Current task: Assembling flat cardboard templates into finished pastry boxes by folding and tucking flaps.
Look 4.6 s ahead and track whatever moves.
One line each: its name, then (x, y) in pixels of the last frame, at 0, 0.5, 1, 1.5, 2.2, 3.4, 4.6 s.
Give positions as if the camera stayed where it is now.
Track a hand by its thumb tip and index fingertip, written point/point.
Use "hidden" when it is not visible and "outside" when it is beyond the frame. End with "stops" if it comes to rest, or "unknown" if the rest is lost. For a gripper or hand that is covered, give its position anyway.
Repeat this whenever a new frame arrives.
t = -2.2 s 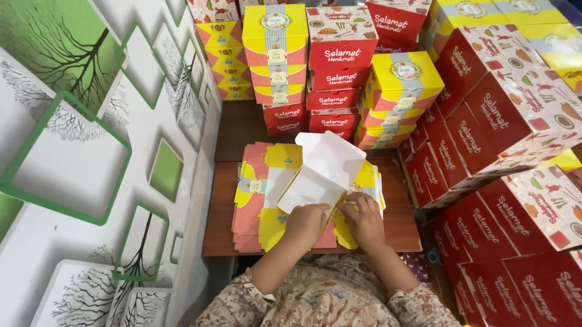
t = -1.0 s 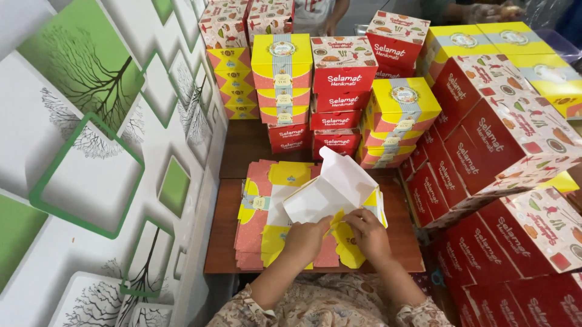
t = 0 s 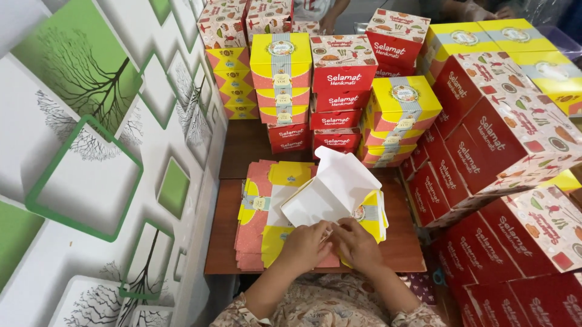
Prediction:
yellow and pink pastry box: (326, 194) (329, 208) (329, 206) (329, 204) (329, 204) (332, 215) (330, 216)
left hand: (331, 244)/(330, 228) (311, 218)/(295, 191) (308, 222)/(305, 210) (317, 223)/(308, 212) (312, 211)/(305, 191) (302, 195)/(304, 187) (293, 230)/(303, 211)
right hand: (335, 240)/(330, 223) (351, 218)/(352, 207) (353, 215)/(357, 206) (355, 222)/(355, 210) (356, 223)/(356, 210) outside (360, 220)/(355, 200)

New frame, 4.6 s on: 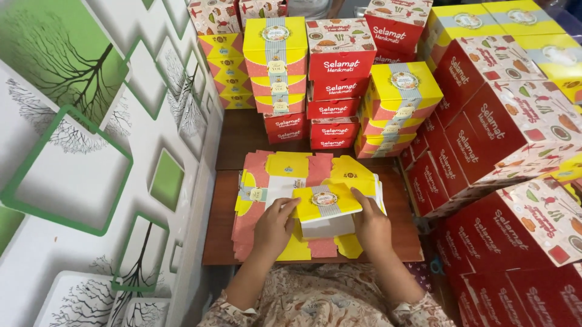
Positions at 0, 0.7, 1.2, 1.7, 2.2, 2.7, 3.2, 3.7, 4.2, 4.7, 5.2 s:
yellow and pink pastry box: (326, 207) (328, 205) (327, 208) (326, 208) (325, 209) (325, 208) (413, 110) (415, 69) (415, 64) stops
left hand: (289, 221)/(299, 202) (299, 219)/(300, 193) (309, 230)/(302, 197) (314, 243)/(307, 205) (307, 236)/(310, 216) (305, 237)/(304, 213) (289, 214)/(284, 197) (288, 213)/(284, 198) (288, 213)/(284, 198) (289, 212)/(285, 194) (278, 202)/(260, 187)
right hand: (357, 210)/(352, 190) (357, 211)/(353, 189) (349, 225)/(350, 196) (346, 234)/(348, 210) (349, 234)/(346, 220) (352, 234)/(347, 222) (431, 153)/(427, 148) (444, 89)/(455, 82) (397, 113)/(406, 100) (349, 205)/(368, 188) (353, 207)/(373, 191)

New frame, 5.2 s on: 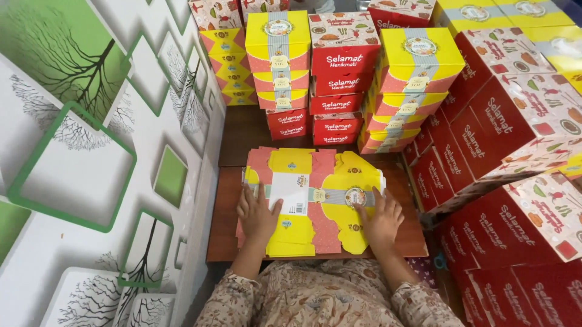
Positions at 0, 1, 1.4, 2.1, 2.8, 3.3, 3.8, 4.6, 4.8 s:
yellow and pink pastry box template: (314, 195) (314, 197) (317, 194) (315, 211) (321, 211) (323, 208) (320, 211) (307, 201) (305, 203)
left hand: (281, 199)/(262, 184) (276, 199)/(255, 182) (233, 193)/(229, 182) (308, 219)/(306, 190) (316, 218)/(318, 185) (305, 213)/(300, 186) (310, 207)/(302, 196) (293, 188)/(281, 173) (292, 191)/(279, 177)
right hand: (355, 204)/(376, 187) (370, 197)/(374, 194) (410, 187)/(412, 180) (324, 215)/(325, 193) (331, 217)/(336, 191) (319, 223)/(321, 202) (323, 218)/(324, 199) (321, 211)/(324, 192) (323, 211)/(324, 192)

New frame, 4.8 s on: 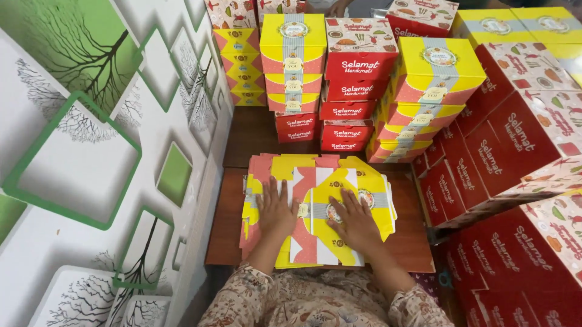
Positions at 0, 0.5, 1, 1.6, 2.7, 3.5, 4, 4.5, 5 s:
yellow and pink pastry box template: (317, 213) (316, 214) (315, 213) (314, 213) (317, 211) (343, 212) (322, 209) (347, 210) (334, 209)
left hand: (297, 197)/(285, 181) (297, 197)/(285, 181) (296, 197)/(285, 181) (295, 196)/(284, 181) (307, 205)/(301, 181) (321, 226)/(302, 195) (310, 234)/(310, 203) (301, 225)/(288, 194) (257, 226)/(267, 214)
right hand: (328, 219)/(329, 200) (326, 221)/(328, 201) (326, 220)/(329, 201) (326, 220)/(328, 201) (321, 242)/(323, 216) (396, 226)/(400, 229) (338, 222)/(336, 222) (394, 227)/(419, 218) (363, 255)/(352, 239)

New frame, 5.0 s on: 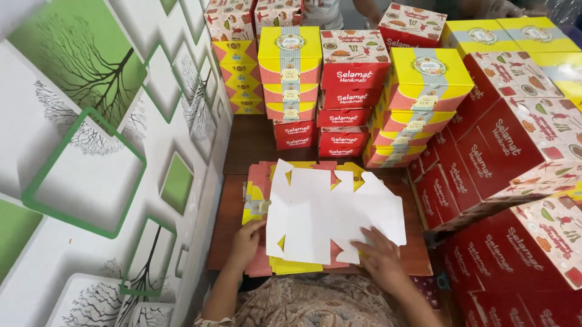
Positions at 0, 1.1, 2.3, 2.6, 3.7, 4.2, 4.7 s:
yellow and pink pastry box template: (332, 214) (329, 207) (322, 200) stops
left hand: (257, 232)/(267, 221) (287, 247)/(293, 222) (304, 223)/(288, 206) (306, 225)/(290, 207) (304, 240)/(291, 209) (298, 234)/(293, 209) (276, 224)/(278, 222)
right hand: (361, 259)/(351, 244) (346, 230)/(357, 235) (334, 231)/(332, 231) (334, 230)/(331, 230) (321, 228)/(319, 230) (322, 226)/(321, 227) (320, 224)/(322, 233)

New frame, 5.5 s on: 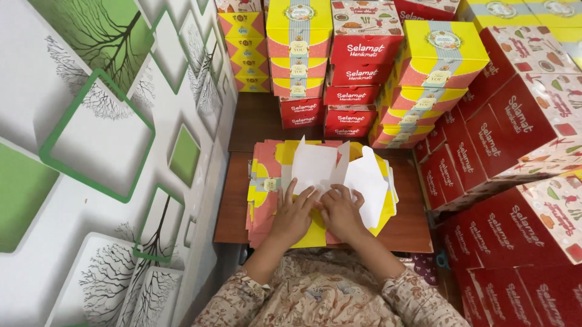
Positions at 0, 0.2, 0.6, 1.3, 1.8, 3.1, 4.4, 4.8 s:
yellow and pink pastry box template: (332, 177) (334, 179) (304, 201) (300, 187) (296, 189) (299, 183) (303, 183) (305, 179)
left hand: (308, 213)/(319, 194) (308, 210)/(313, 206) (286, 168)/(291, 170) (316, 201)/(327, 195) (315, 242)/(330, 210) (320, 203)/(323, 211) (318, 207)/(314, 207) (321, 210)/(327, 204)
right hand: (322, 205)/(320, 207) (322, 206)/(322, 195) (348, 197)/(351, 187) (356, 219)/(342, 207) (355, 218)/(346, 210) (342, 211)/(334, 209) (335, 202)/(334, 207) (332, 212)/(330, 211)

